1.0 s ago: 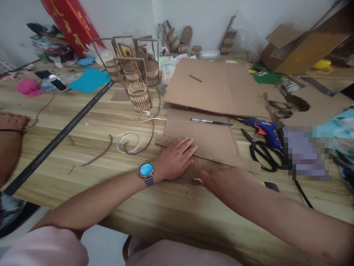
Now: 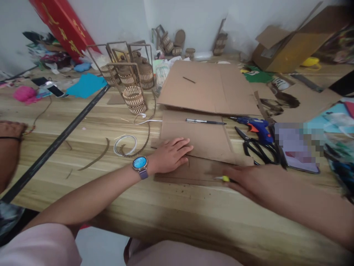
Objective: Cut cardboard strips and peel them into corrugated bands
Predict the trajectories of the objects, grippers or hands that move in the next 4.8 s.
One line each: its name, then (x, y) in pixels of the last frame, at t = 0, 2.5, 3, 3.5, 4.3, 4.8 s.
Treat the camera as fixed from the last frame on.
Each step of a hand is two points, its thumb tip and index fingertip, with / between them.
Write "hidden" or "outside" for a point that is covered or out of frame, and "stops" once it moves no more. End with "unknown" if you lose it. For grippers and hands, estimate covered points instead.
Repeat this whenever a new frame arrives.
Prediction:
yellow and black utility knife: (252, 183) hidden (218, 142) (226, 141) stops
small rectangular cardboard piece: (197, 171) (197, 171) (197, 171) (197, 171) (196, 166) (197, 164)
left hand: (188, 160)/(191, 149) (182, 155)/(191, 148) (180, 156)/(184, 157) (163, 168)/(166, 158) (162, 180)/(164, 166) (156, 175)/(161, 161)

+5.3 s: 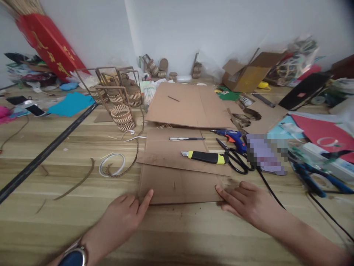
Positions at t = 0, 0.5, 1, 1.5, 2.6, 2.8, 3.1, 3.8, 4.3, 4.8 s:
yellow and black utility knife: (205, 157) (205, 153) (247, 188) (244, 189) (225, 187) (223, 186) (212, 195) (216, 211) (221, 224) (221, 224)
right hand: (225, 199)/(214, 192) (209, 157)/(207, 151) (241, 190)/(229, 187) (239, 192)/(227, 187) (222, 193)/(212, 186) (222, 193)/(211, 190) (212, 196)/(200, 195) (209, 200)/(201, 198) (223, 218)/(210, 233) (225, 222)/(200, 206)

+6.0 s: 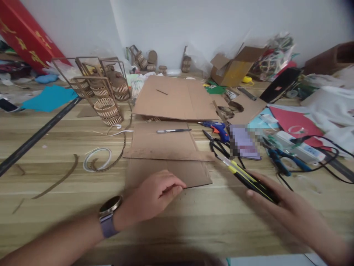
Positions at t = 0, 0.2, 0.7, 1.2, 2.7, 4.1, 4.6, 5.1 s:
yellow and black utility knife: (240, 185) (245, 184) (235, 188) (233, 183) (262, 210) (202, 182) (190, 182) (181, 190)
left hand: (182, 187)/(186, 186) (179, 188)/(184, 170) (178, 197)/(189, 181) (178, 186)/(189, 177) (181, 188)/(189, 176) (180, 188)/(190, 177) (179, 163)/(194, 168) (176, 178)/(196, 186)

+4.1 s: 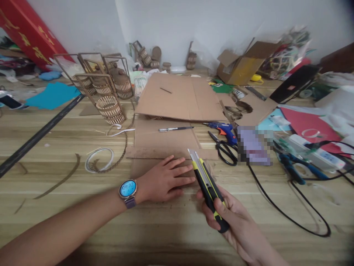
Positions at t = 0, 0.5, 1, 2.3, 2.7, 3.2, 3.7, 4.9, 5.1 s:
yellow and black utility knife: (209, 189) (197, 189) (186, 198) (183, 213) (173, 213) (172, 206) (176, 205) (245, 193) (245, 190)
left hand: (184, 193)/(195, 181) (185, 169)/(200, 173) (182, 187)/(202, 193) (178, 201)/(195, 208) (158, 189)/(178, 186) (161, 200)/(181, 197) (173, 205)/(186, 193) (173, 189)/(181, 176) (176, 185)/(185, 178)
right hand: (212, 199)/(201, 190) (203, 194)/(191, 192) (194, 210)/(178, 186) (186, 211)/(174, 192) (178, 219)/(166, 193) (175, 223)/(168, 195) (172, 225)/(167, 193) (246, 197)/(239, 181) (243, 194)/(237, 179)

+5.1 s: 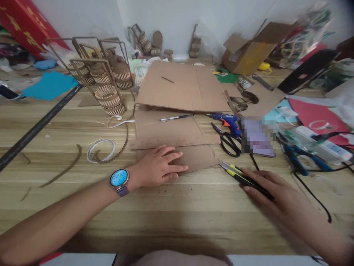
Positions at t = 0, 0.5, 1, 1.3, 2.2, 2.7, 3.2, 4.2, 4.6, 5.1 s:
yellow and black utility knife: (247, 181) (247, 185) (246, 185) (244, 186) (237, 184) (236, 187) (235, 189) (228, 195) (222, 194) (220, 196)
left hand: (178, 175)/(186, 169) (183, 171)/(195, 168) (184, 171)/(196, 168) (184, 170)/(195, 168) (185, 174)/(196, 170) (185, 174)/(196, 170) (185, 174)/(196, 170) (185, 174)/(196, 171) (185, 174)/(197, 170) (185, 171)/(195, 167)
right hand: (245, 184)/(239, 170) (244, 187)/(237, 173) (244, 193)/(236, 176) (242, 194)/(235, 176) (238, 191)/(232, 174) (237, 194)/(231, 177) (234, 198)/(228, 178) (227, 201)/(221, 182) (224, 205)/(217, 183) (221, 205)/(215, 185)

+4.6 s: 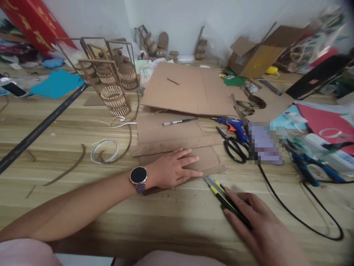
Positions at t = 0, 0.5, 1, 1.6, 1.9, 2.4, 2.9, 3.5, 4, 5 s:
yellow and black utility knife: (227, 202) (225, 204) (223, 202) (225, 206) (224, 207) (222, 209) (220, 210) (220, 210) (224, 211) (206, 177)
left hand: (189, 178)/(201, 175) (189, 176)/(199, 171) (184, 174)/(195, 171) (182, 172)/(193, 170) (182, 172)/(193, 170) (182, 172)/(194, 171) (182, 172)/(194, 171) (182, 171)/(193, 171) (183, 171)/(192, 167) unknown
right hand: (229, 213)/(222, 190) (226, 213)/(220, 191) (224, 210)/(217, 188) (224, 214)/(218, 192) (222, 214)/(216, 193) (221, 216)/(214, 193) (220, 219)/(213, 195) (221, 221)/(213, 197) (230, 225)/(218, 199) (210, 185)/(204, 169)

